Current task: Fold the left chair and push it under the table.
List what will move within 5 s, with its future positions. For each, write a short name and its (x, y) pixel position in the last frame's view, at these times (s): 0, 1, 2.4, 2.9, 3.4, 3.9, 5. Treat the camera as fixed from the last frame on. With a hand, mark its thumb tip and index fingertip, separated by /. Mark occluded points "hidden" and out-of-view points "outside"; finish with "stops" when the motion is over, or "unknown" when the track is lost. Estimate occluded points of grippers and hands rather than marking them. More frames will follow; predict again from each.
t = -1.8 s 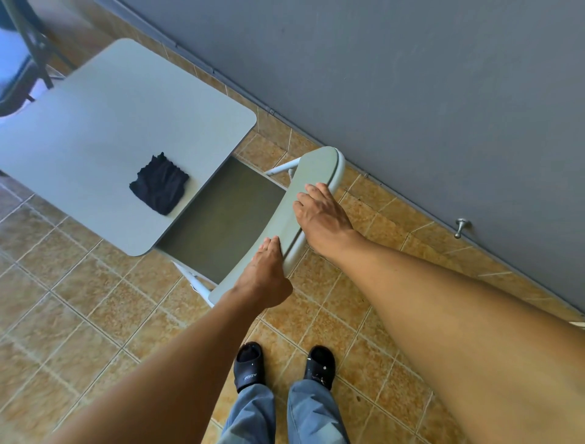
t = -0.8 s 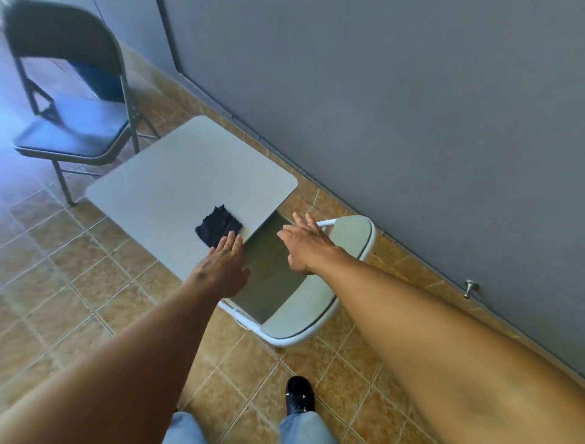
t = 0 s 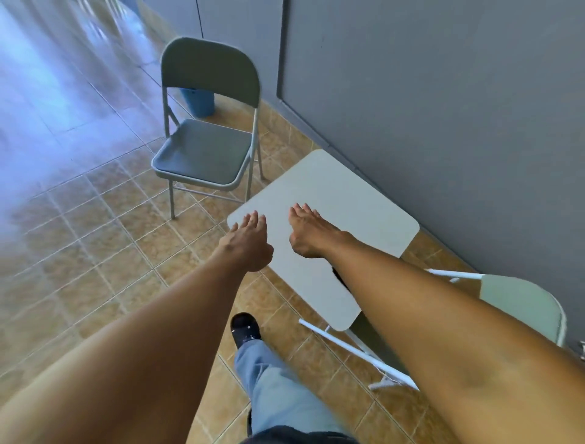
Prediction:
folding chair with grey seat and white frame: (208, 133) (208, 133) (208, 133) (212, 131) (220, 129) (216, 138) (235, 143)
left hand: (267, 241)/(260, 208) (92, 84)/(92, 66) (184, 16)/(202, 15) (225, 52)/(229, 60) (221, 50)/(226, 55) (209, 63)/(220, 71) (227, 84)/(239, 91)
right hand: (297, 231)/(293, 203) (131, 96)/(135, 72) (180, 48)/(203, 45) (187, 33)/(205, 47) (182, 43)/(207, 50) (163, 68)/(189, 67) (192, 92)/(215, 101)

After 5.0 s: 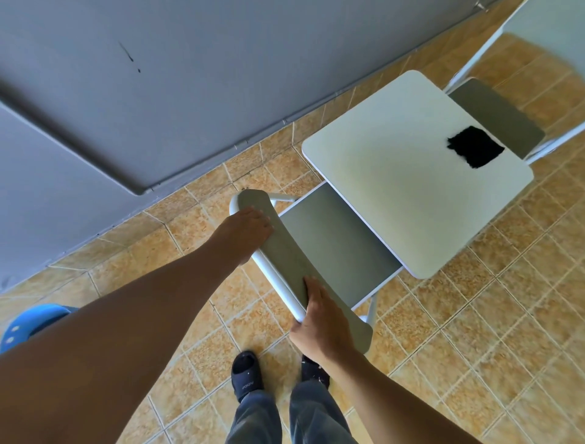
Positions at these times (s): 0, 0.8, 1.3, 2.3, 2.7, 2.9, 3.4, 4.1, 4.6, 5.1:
folding chair with grey seat and white frame: (313, 258) (312, 260) (326, 246) (329, 243) (330, 247) (330, 242) (451, 172) stops
left hand: (240, 253)/(261, 233) (253, 260)/(280, 230) (276, 244)/(304, 223) (276, 239)/(306, 221) (280, 253)/(311, 232) (279, 240)/(309, 224) (337, 206)/(354, 196) outside outside outside
right hand: (290, 318)/(308, 274) (288, 313)/(307, 275) (316, 301)/(327, 258) (316, 295)/(325, 250) (322, 304)/(331, 259) (319, 293)/(329, 247) (390, 255)/(395, 232) outside outside outside

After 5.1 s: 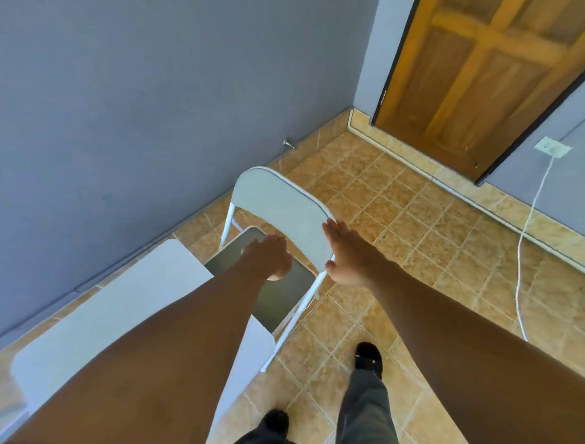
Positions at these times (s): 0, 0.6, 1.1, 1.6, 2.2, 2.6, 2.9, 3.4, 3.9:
folding chair with grey-green seat and white frame: (272, 247) (272, 247) (272, 247) (272, 247) (276, 243) (262, 244) (263, 240) (266, 234) (269, 226)
left hand: (290, 253)/(280, 238) (302, 209)/(285, 203) (309, 202)/(274, 202) (321, 193)/(285, 222) (324, 210)/(298, 226) (308, 221)/(281, 232) (306, 217)/(277, 227) stops
right hand: (328, 257)/(326, 219) (330, 186)/(311, 164) (307, 169)/(277, 167) (280, 173)/(259, 181) (276, 181)/(264, 196) (260, 191)/(250, 206) (256, 188)/(248, 204) (260, 192)/(250, 205) (265, 192)/(245, 199)

